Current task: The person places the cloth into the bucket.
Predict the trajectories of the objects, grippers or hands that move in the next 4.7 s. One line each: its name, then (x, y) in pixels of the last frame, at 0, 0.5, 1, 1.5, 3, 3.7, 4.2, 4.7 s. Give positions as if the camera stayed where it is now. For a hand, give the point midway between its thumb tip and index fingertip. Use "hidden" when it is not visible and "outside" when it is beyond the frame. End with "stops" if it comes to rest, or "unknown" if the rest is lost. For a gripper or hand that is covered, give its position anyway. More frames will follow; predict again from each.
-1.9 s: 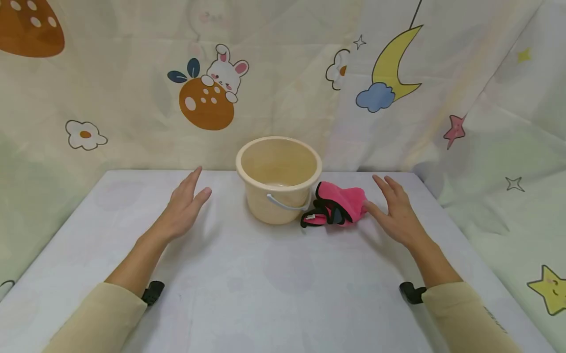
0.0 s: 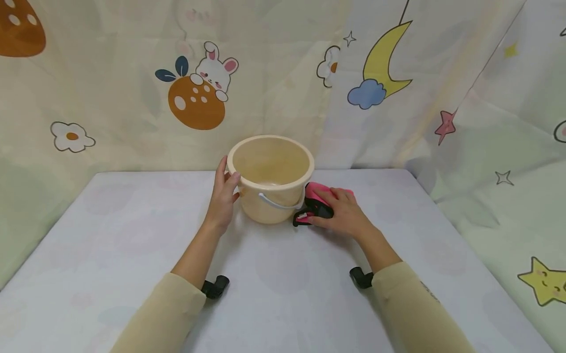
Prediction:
pink and black cloth: (322, 204) (322, 201) (327, 197) (334, 191) (349, 165) (331, 141) (299, 131) (271, 145)
right hand: (316, 205) (325, 204) (334, 198) (337, 191) (353, 161) (336, 137) (301, 129) (274, 143)

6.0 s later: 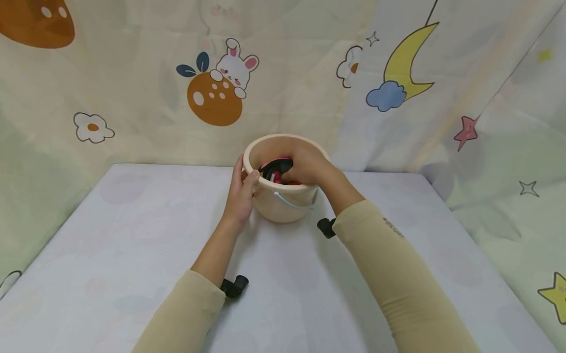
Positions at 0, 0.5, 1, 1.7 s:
right hand: (282, 172) (280, 176) (281, 180) (279, 161)

